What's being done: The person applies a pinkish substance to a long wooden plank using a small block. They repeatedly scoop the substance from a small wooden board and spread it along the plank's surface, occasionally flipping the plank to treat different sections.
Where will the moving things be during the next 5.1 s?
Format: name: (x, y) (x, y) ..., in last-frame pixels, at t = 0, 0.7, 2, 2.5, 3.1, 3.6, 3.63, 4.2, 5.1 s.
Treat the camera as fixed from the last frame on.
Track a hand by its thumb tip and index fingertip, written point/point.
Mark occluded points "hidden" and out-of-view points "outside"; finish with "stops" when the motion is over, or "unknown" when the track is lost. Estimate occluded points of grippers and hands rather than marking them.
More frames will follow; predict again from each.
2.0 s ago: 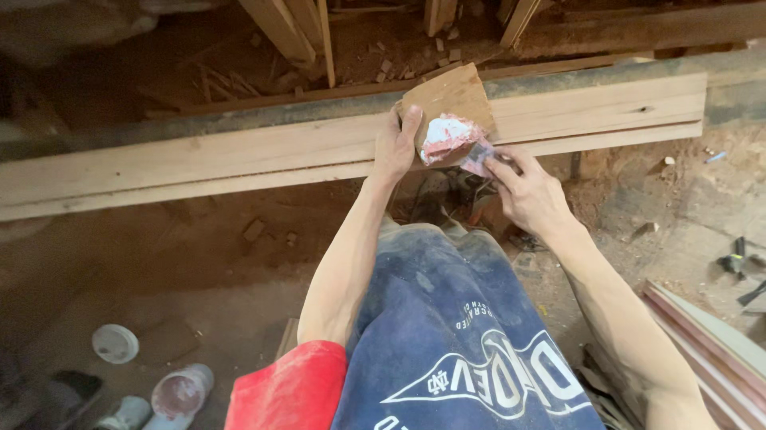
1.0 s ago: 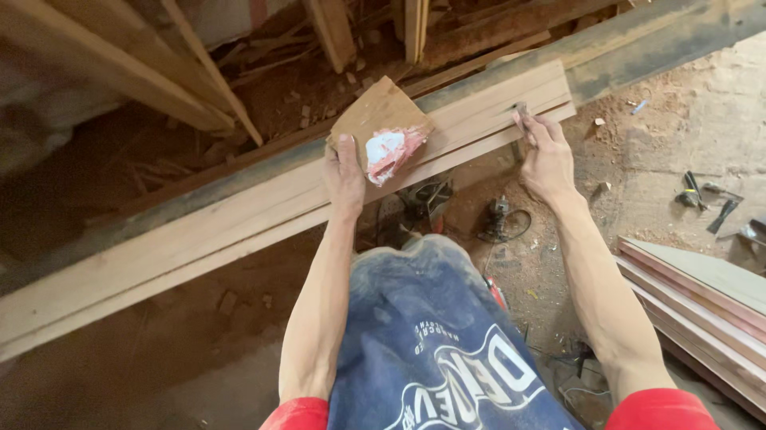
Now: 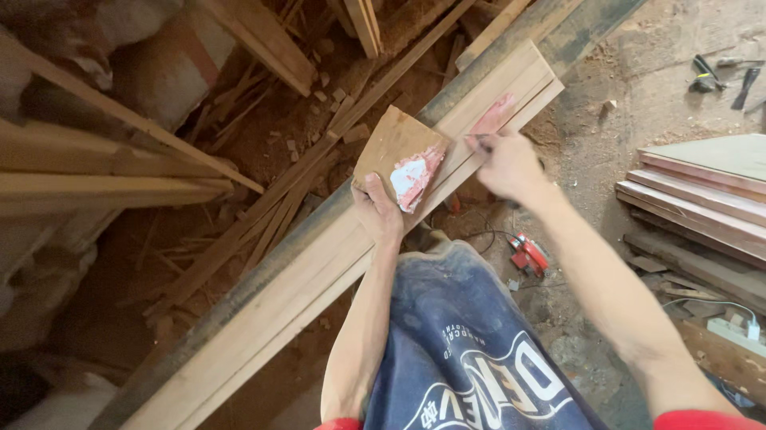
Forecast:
small wooden mixing board with pink and white filler: (401, 158) (404, 161) (398, 166) (397, 168) (401, 170) (398, 168) (397, 169) (396, 165) (336, 203)
putty knife: (483, 145) (528, 115) (503, 148) (548, 82) (553, 85) (513, 107) (512, 107) (507, 113) (483, 171)
left hand: (371, 177)/(370, 169) (376, 178)/(371, 171) (369, 185)/(368, 181) (370, 191)/(364, 184) (376, 190)/(369, 181) (372, 193)/(367, 182) (373, 193)/(367, 182) (368, 191)/(363, 182) (306, 229)/(307, 218)
right hand: (488, 161)/(479, 139) (520, 75)/(517, 93) (497, 107)/(498, 120) (553, 119)/(547, 83) (574, 115)/(555, 83) (529, 130)/(513, 102) (526, 137)/(512, 109) (506, 73)/(505, 84) (490, 191)/(483, 164)

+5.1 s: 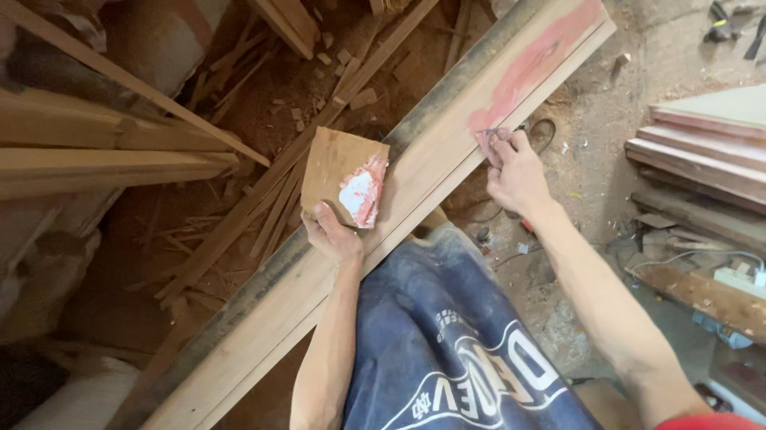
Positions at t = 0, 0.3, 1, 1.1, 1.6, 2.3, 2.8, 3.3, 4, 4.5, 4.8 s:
small wooden mixing board with pink and white filler: (346, 178) (358, 175) (382, 198) (382, 197) (337, 207) (337, 213) (312, 205) (330, 210) (324, 210) (316, 213) (326, 209)
putty knife: (492, 143) (519, 120) (415, 213) (414, 212) (438, 182) (476, 141) (399, 232) (458, 164) (407, 213) (430, 144) (442, 159)
left hand: (317, 204)/(318, 194) (327, 198)/(327, 190) (350, 204)/(350, 191) (348, 204)/(349, 191) (304, 223)/(310, 212) (297, 227)/(303, 214) (273, 226)/(277, 212) (292, 224)/(299, 209) (284, 227)/(292, 213) (278, 235)/(284, 221) (286, 230)/(292, 223)
right hand: (499, 164)/(493, 136) (511, 94)/(509, 102) (455, 226)/(421, 217) (450, 228)/(420, 219) (459, 200)/(443, 183) (474, 105)/(482, 117) (400, 221)/(398, 199) (461, 181)/(458, 155) (409, 221)/(410, 208) (436, 163)/(431, 141) (439, 157)/(440, 170)

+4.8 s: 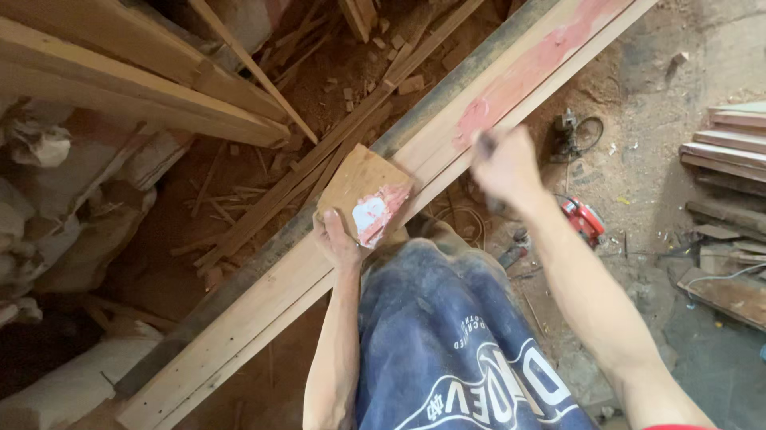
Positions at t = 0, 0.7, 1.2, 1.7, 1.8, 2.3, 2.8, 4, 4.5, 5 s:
small wooden mixing board with pink and white filler: (365, 195) (388, 199) (405, 197) (381, 207) (369, 213) (373, 216) (354, 212) (354, 211) (342, 215) (345, 215)
putty knife: (485, 149) (471, 186) (428, 216) (449, 194) (466, 174) (488, 177) (435, 210) (501, 145) (416, 231) (459, 187)
left hand: (327, 212)/(332, 206) (352, 214)/(348, 205) (374, 204)/(377, 196) (348, 216)/(352, 207) (334, 222)/(341, 211) (334, 221)/(342, 210) (317, 226)/(327, 213) (319, 229)/(327, 215) (307, 238)/(313, 222) (310, 237)/(317, 225)
right hand: (482, 147)/(482, 161) (474, 189)/(465, 177) (465, 235)/(428, 219) (474, 219)/(450, 204) (481, 192)/(457, 173) (486, 181)/(483, 174) (430, 192)/(433, 191) (499, 117)/(502, 130) (412, 245)/(413, 221) (462, 204)/(456, 182)

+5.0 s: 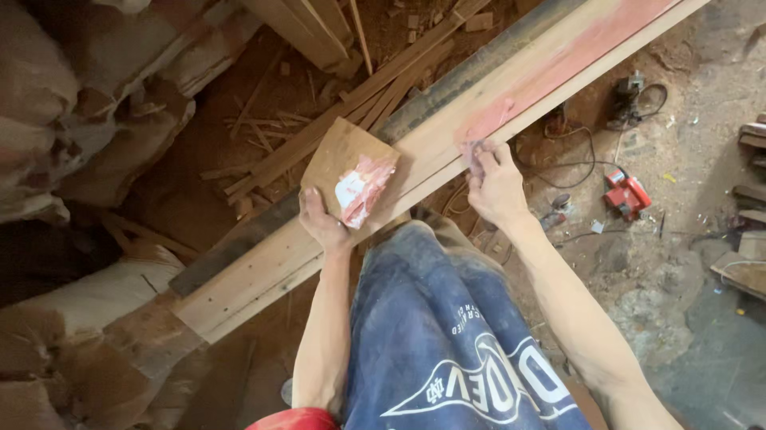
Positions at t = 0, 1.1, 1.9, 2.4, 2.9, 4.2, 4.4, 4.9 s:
small wooden mixing board with pink and white filler: (349, 171) (313, 190) (324, 195) (313, 205) (318, 200) (314, 210) (313, 200) (315, 195)
putty knife: (475, 156) (400, 202) (474, 145) (394, 223) (414, 222) (434, 220) (405, 238) (413, 223)
left hand: (310, 188)/(319, 177) (271, 201)/(283, 187) (281, 211)/(294, 206) (269, 220)/(280, 207) (278, 219)/(290, 210) (273, 226)/(282, 217) (272, 220)/(281, 210) (270, 212)/(282, 202)
right hand: (476, 175)/(473, 150) (400, 196)/(402, 191) (469, 108)/(470, 131) (394, 232)/(395, 212) (417, 230)/(413, 215) (428, 197)/(432, 206) (401, 218)/(400, 218) (412, 225)/(403, 211)

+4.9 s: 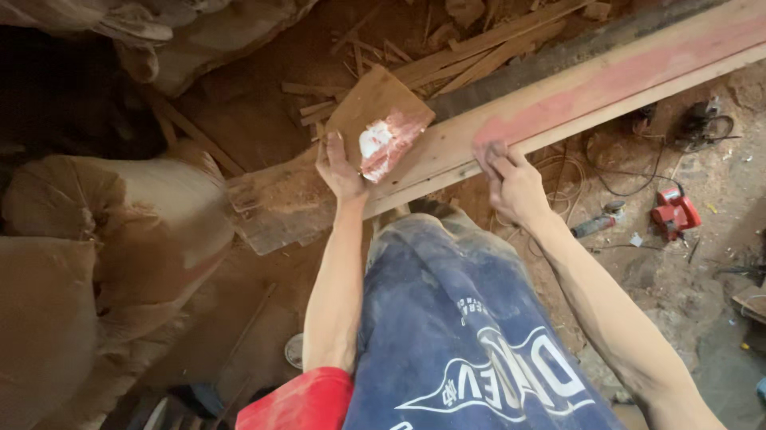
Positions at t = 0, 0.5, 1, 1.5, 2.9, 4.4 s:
small wooden mixing board with pink and white filler: (378, 122) (370, 100) (367, 107) (360, 106) (283, 174) (273, 188)
putty knife: (492, 158) (458, 147) (467, 144) (434, 161) (411, 172) (474, 139)
left hand: (327, 134)/(339, 126) (323, 121)/(333, 113) (323, 126)/(332, 117) (320, 125)/(330, 115) (269, 201)/(270, 198) (364, 188)/(344, 138)
right hand: (491, 160)/(481, 143) (462, 143)/(458, 134) (466, 166)/(462, 150) (436, 165)/(432, 155) (421, 187)/(407, 167) (495, 166)/(470, 142)

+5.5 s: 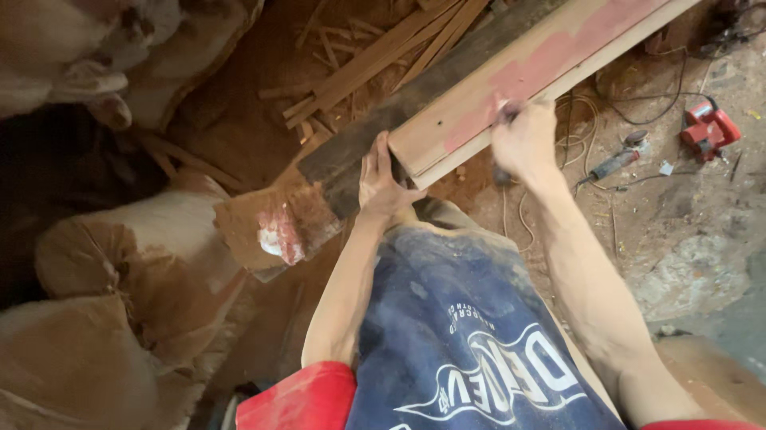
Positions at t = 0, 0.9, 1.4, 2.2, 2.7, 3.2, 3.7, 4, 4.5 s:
putty knife: (504, 128) (463, 168) (418, 191) (418, 192) (450, 146) (432, 187) (555, 110) (540, 105) (550, 121)
long wooden plank: (539, 74) (565, 79) (567, 80) (567, 84) (569, 85) (564, 83) (526, 72) (539, 56) (527, 67)
left hand: (426, 181)/(382, 133) (424, 193)/(385, 134) (424, 191)/(386, 135) (422, 193)/(385, 135) (423, 194)/(388, 133) (425, 189)/(384, 136) (423, 174)/(381, 128) (419, 173)/(385, 125) (412, 188)/(378, 131)
right hand: (497, 105)/(501, 118) (462, 186)/(461, 160) (426, 205)/(412, 183) (430, 208)/(419, 185) (463, 173)/(451, 149) (429, 174)/(431, 155) (547, 129)/(564, 99) (529, 130)/(546, 101) (558, 140)/(555, 113)

